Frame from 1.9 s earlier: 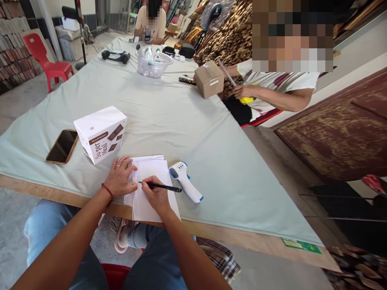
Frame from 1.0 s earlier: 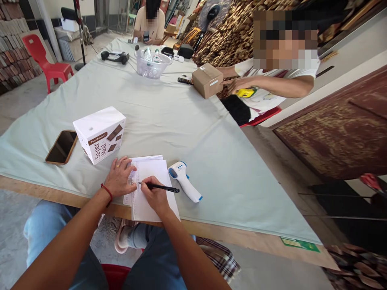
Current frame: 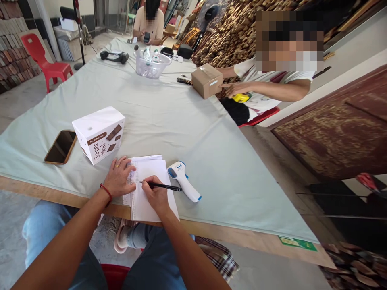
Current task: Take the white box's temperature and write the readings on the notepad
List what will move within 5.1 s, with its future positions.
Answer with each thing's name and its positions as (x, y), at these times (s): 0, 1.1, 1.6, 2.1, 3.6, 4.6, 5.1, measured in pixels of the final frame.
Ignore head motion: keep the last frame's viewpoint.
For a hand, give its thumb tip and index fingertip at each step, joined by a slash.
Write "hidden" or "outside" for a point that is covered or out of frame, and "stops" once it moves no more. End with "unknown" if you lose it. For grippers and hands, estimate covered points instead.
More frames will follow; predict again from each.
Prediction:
white Super Meal box: (99, 135) (99, 135) (95, 133) (102, 142) (105, 143) (101, 134) (100, 135)
white and blue infrared thermometer: (183, 179) (183, 179) (177, 172) (164, 168) (118, 172) (144, 175) (186, 183)
black pen: (161, 185) (156, 183) (155, 178) stops
left hand: (132, 183)/(135, 172) (125, 181)/(129, 175) (95, 160)/(76, 144) (89, 154)/(89, 149) (94, 157)/(93, 149) (95, 154)/(82, 141) (96, 160)/(82, 160)
right hand: (144, 182)/(143, 185) (155, 173)/(147, 163) (173, 175)/(181, 167) (152, 174)/(149, 178) (111, 174)/(108, 182) (139, 179)/(135, 170) (180, 186)/(175, 177)

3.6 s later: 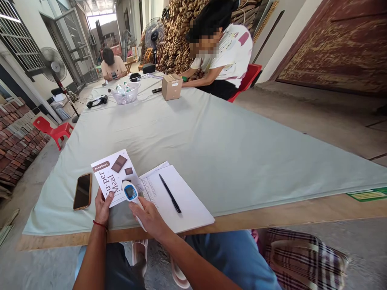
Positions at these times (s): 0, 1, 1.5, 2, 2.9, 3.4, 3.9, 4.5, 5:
white and blue infrared thermometer: (133, 198) (155, 192) (199, 184) (198, 181) (200, 184) stops
black pen: (170, 193) (170, 193) (170, 193) (170, 193) (168, 189) (183, 203) (180, 197) (177, 199) (176, 199)
left hand: (112, 192)/(110, 185) (112, 189)/(99, 182) (115, 194)/(104, 199) (149, 193)/(142, 183) (160, 205)/(149, 189) (157, 204)/(152, 192) stops
right hand: (129, 202)/(131, 210) (153, 198)/(148, 190) (195, 190)/(190, 182) (196, 188)/(193, 179) (172, 193)/(161, 184) (168, 194)/(161, 194) (163, 200)/(162, 200) (161, 201)/(161, 202) (161, 201)/(161, 203)

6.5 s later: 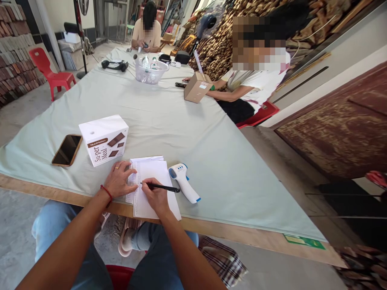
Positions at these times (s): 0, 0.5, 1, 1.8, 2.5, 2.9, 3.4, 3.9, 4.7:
white Super Meal box: (105, 139) (105, 139) (105, 139) (105, 139) (101, 135) (113, 144) stops
white and blue infrared thermometer: (184, 181) (184, 181) (184, 181) (184, 181) (177, 172) (147, 174) (139, 161) (129, 153) (129, 153)
black pen: (161, 186) (159, 187) (162, 187) (157, 191) (156, 179) stops
left hand: (135, 186)/(136, 174) (135, 186)/(136, 174) (135, 186)/(136, 174) (132, 179)/(133, 173) (103, 156)/(87, 143) (99, 154)/(97, 151) (103, 159)/(101, 153) stops
right hand: (144, 183)/(142, 185) (143, 184)/(142, 185) (145, 183)/(143, 185) (153, 177)/(147, 172) (175, 179)/(179, 173) (139, 178)/(138, 185) (130, 164)/(126, 174) (121, 155)/(118, 162) (122, 156)/(118, 163)

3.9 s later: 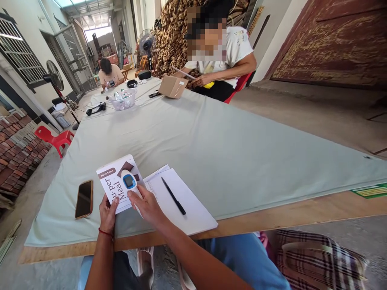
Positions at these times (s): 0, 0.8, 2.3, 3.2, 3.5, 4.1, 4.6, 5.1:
white Super Meal box: (120, 184) (120, 183) (112, 181) stops
white and blue infrared thermometer: (132, 187) (132, 187) (212, 185) (205, 191) stops
black pen: (174, 196) (174, 196) (174, 196) (174, 196) (171, 189) (187, 208) (184, 208) (182, 209)
left hand: (117, 198)/(116, 191) (118, 198)/(117, 192) (117, 201)/(106, 205) (166, 212)/(154, 190) (171, 219)/(155, 190) (165, 213)/(157, 193) (160, 212)/(157, 193) (161, 212)/(156, 193)
right hand: (127, 191)/(129, 197) (128, 191)/(130, 198) (206, 190)/(200, 189) (176, 195)/(176, 190) (177, 195)/(166, 188) (171, 202)/(166, 198) (167, 209)/(167, 211) (166, 209)/(166, 212)

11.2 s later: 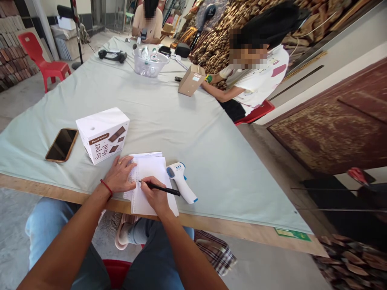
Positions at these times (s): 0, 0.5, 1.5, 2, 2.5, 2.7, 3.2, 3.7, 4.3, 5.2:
white Super Meal box: (103, 135) (103, 135) (103, 135) (103, 135) (97, 131) (99, 142) (106, 152) (107, 152) (107, 152) (104, 140)
white and blue infrared thermometer: (181, 181) (181, 181) (181, 181) (181, 181) (175, 171) (188, 164) (124, 157) (124, 156) (124, 157) (183, 172)
black pen: (160, 188) (159, 188) (161, 189) (147, 176) (147, 173) stops
left hand: (133, 182)/(137, 167) (133, 182)/(137, 167) (133, 183)/(137, 167) (125, 181)/(126, 173) (99, 150)/(84, 140) (95, 153)/(90, 148) (100, 163)/(98, 154) (102, 164)/(98, 154) (102, 164)/(98, 154) (100, 158)/(87, 149)
right hand: (143, 183)/(141, 185) (143, 183)/(141, 185) (146, 182)/(144, 185) (153, 168)/(143, 159) (172, 179)/(175, 172) (171, 172)/(169, 170) (120, 160)/(118, 171) (119, 159)/(115, 166) (119, 159)/(118, 168) (165, 174)/(161, 182)

